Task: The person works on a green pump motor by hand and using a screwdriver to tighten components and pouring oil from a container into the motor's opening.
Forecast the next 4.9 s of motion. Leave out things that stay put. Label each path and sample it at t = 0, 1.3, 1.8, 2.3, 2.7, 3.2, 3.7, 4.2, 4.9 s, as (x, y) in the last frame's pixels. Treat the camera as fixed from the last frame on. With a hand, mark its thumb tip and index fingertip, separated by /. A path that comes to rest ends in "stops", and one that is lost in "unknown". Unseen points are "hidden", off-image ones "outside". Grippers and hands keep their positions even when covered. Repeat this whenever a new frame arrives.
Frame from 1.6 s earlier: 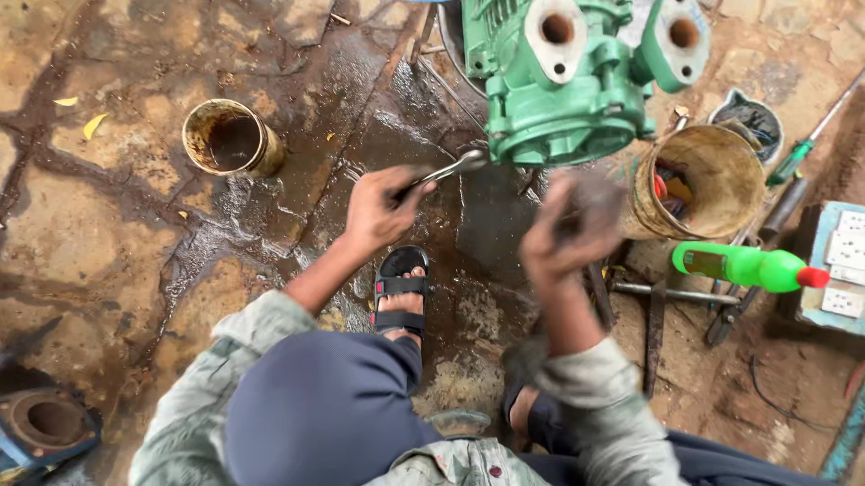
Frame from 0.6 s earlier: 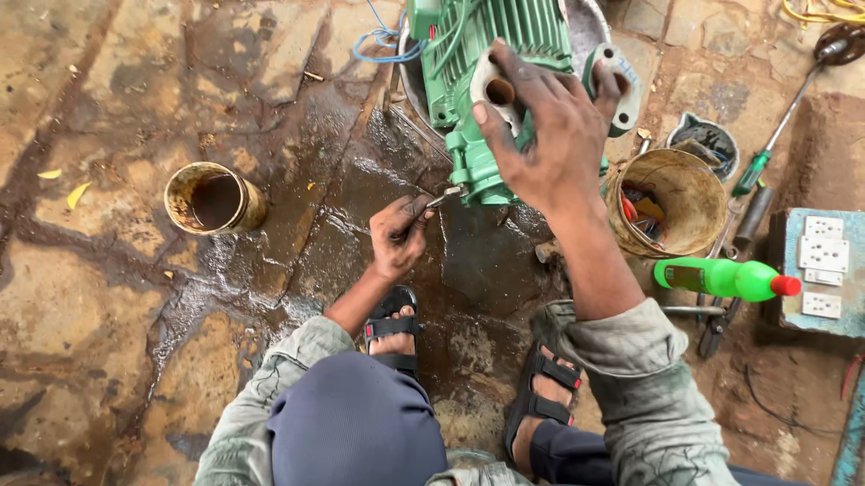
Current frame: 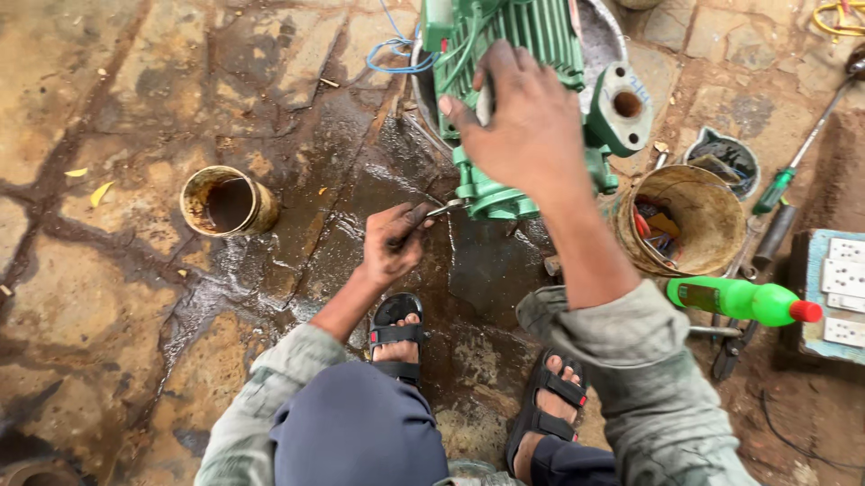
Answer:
open-ended steel wrench: (432, 213) (440, 237) (451, 234) (440, 232) (437, 224) (434, 227) (437, 230) (429, 238) (610, 142)
left hand: (423, 220)/(430, 206) (439, 244)/(444, 242) (458, 231)/(464, 233) (436, 240)/(439, 222) (438, 241)/(444, 215) (437, 234)/(445, 220) (431, 242)/(437, 229) (448, 248)/(453, 249) (551, 111)/(539, 106)
right hand: (449, 105)/(489, 79) (460, 111)/(479, 87) (458, 120)/(478, 89) (469, 122)/(487, 90) (466, 115)/(481, 76) (463, 115)/(480, 76) (459, 116)/(484, 71) (499, 264)/(495, 249) (704, 146)/(721, 149)

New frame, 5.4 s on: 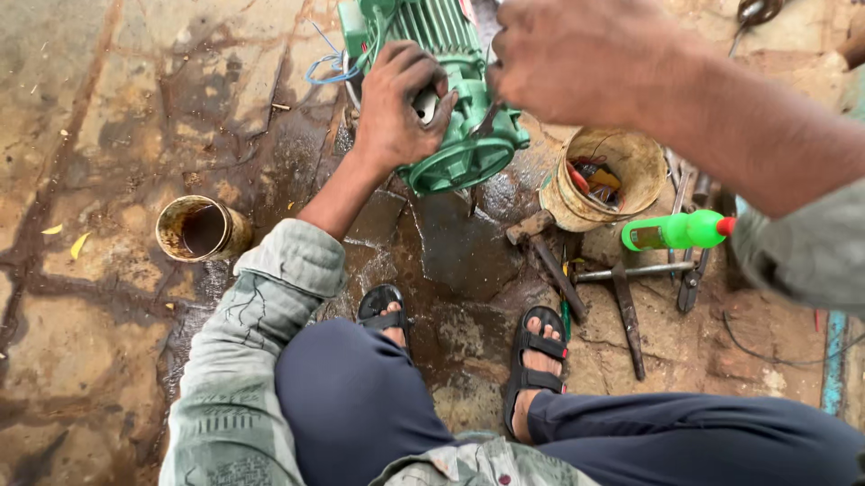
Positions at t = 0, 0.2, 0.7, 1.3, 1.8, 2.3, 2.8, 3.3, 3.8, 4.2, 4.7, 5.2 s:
open-ended steel wrench: (492, 111) (491, 113) (597, 156) (670, 185) stops
offset ring spanner: hidden hidden hidden hidden (710, 237) (614, 230) (502, 197) (552, 166) (550, 167) (557, 162) (563, 174) (553, 170)
left hand: (442, 97)/(432, 95) (442, 100)/(433, 95) (409, 109)/(410, 103) (422, 120)/(415, 118) (421, 104)/(412, 104) (434, 101)/(418, 97) (443, 97)/(434, 91) (450, 93)/(445, 91) (447, 92)/(446, 89) (452, 92)/(450, 95) (446, 109)/(444, 107) (441, 97)/(442, 94)

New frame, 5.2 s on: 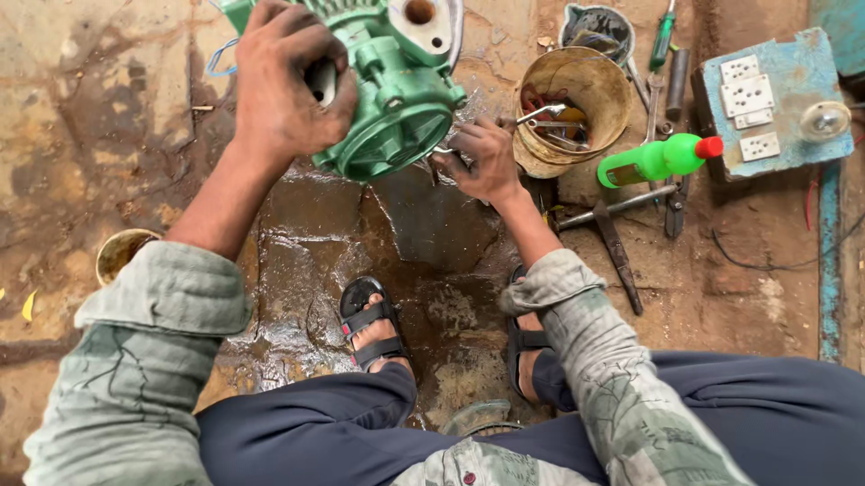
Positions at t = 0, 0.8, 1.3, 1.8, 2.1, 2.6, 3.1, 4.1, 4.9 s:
offset ring spanner: (503, 127) (556, 67) (545, 78) (542, 103) (432, 190) (399, 197) (380, 210) (332, 210) (329, 212)
left hand: (329, 77)/(327, 74) (329, 85)/(326, 83) (330, 92)/(323, 84) (345, 87)/(339, 73) (348, 91)/(344, 74) (345, 96)/(341, 82) (342, 82)/(342, 69) (371, 82)/(351, 76) (349, 55)/(345, 74)
right hand: (439, 153)/(452, 152) (466, 110)/(487, 115) (469, 120)/(488, 122) (509, 115)/(517, 119) (394, 195)/(404, 200) (376, 196)/(379, 197) (377, 190)/(384, 188) (346, 181)/(336, 193) (355, 187)/(350, 182)

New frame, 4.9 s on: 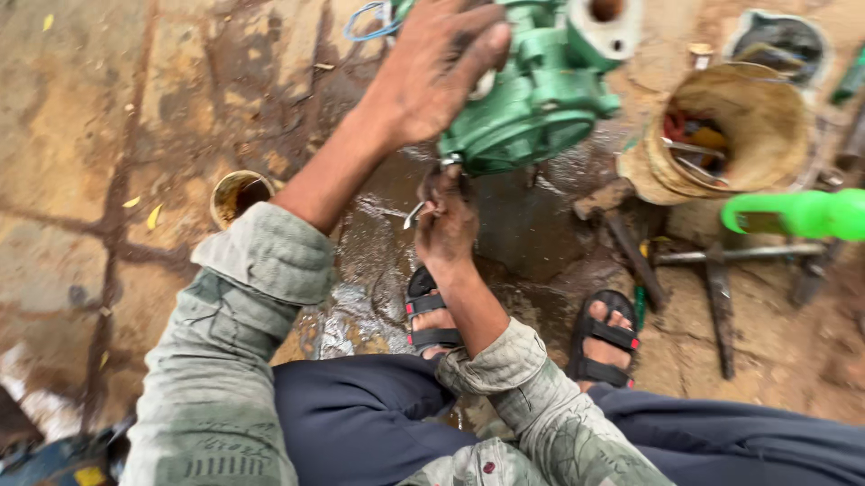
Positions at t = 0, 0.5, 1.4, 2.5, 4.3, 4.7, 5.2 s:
green pump motor: (514, 54) (514, 54) outside (525, 33) outside stops
stained oil container: (245, 197) (245, 197) (245, 197) (245, 197) outside outside outside
offset ring spanner: (428, 193) (743, 103) hidden hidden hidden hidden hidden
left hand: (501, 36)/(485, 55) outside outside (247, 207)/(245, 205) outside outside outside
right hand: (461, 174)/(456, 167) (725, 101)/(743, 93) outside (675, 27)/outside outside outside outside

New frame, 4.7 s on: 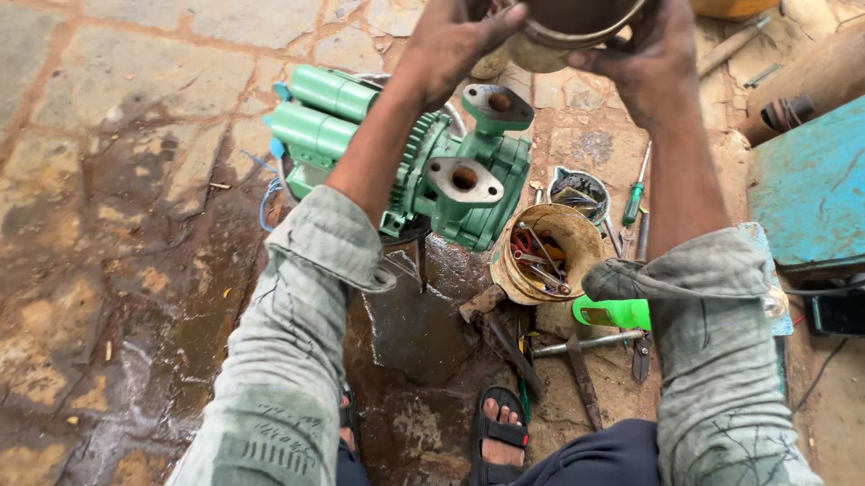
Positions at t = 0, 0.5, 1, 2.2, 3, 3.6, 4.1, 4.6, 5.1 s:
stained oil container: (574, 20) (539, 40) (537, 48) (533, 47) (530, 43) (536, 44) (541, 40) stops
left hand: (523, 15)/outside (497, 51)/(494, 34) (493, 59)/(496, 35) (493, 51)/(488, 47) (494, 47)/(491, 45) (499, 46)/(492, 58) (503, 41)/(497, 54) (505, 40)/(500, 51) (504, 37)/(501, 48)
right hand: (576, 56)/outside (580, 54)/(591, 8) (570, 70)/(592, 17) (573, 60)/(598, 10) (572, 57)/(597, 4) (576, 56)/outside (583, 55)/outside (588, 51)/outside (592, 51)/outside

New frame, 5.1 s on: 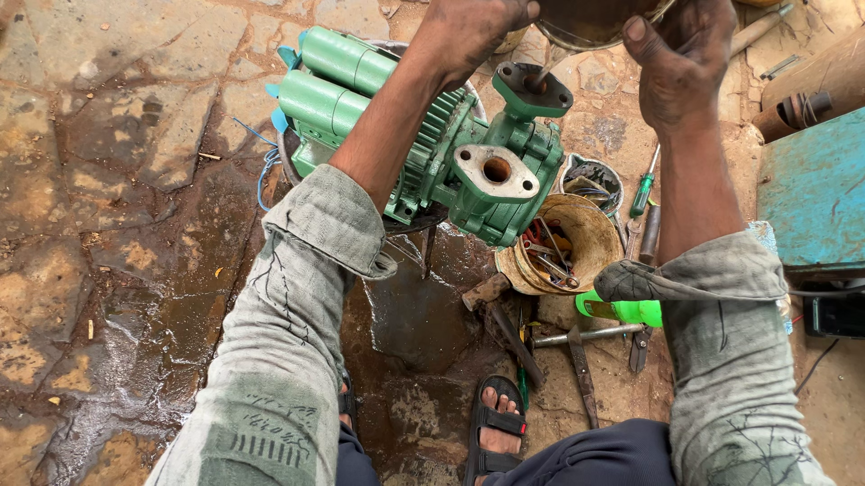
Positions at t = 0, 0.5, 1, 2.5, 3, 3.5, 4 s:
left hand: (529, 12)/(524, 25) (510, 6)/(523, 3) (486, 7)/(498, 7) (497, 1)/(502, 4) (491, 2)/outside (502, 1)/outside (499, 1)/outside
right hand: (630, 34)/outside (628, 30)/outside (633, 33)/outside (647, 21)/outside stops

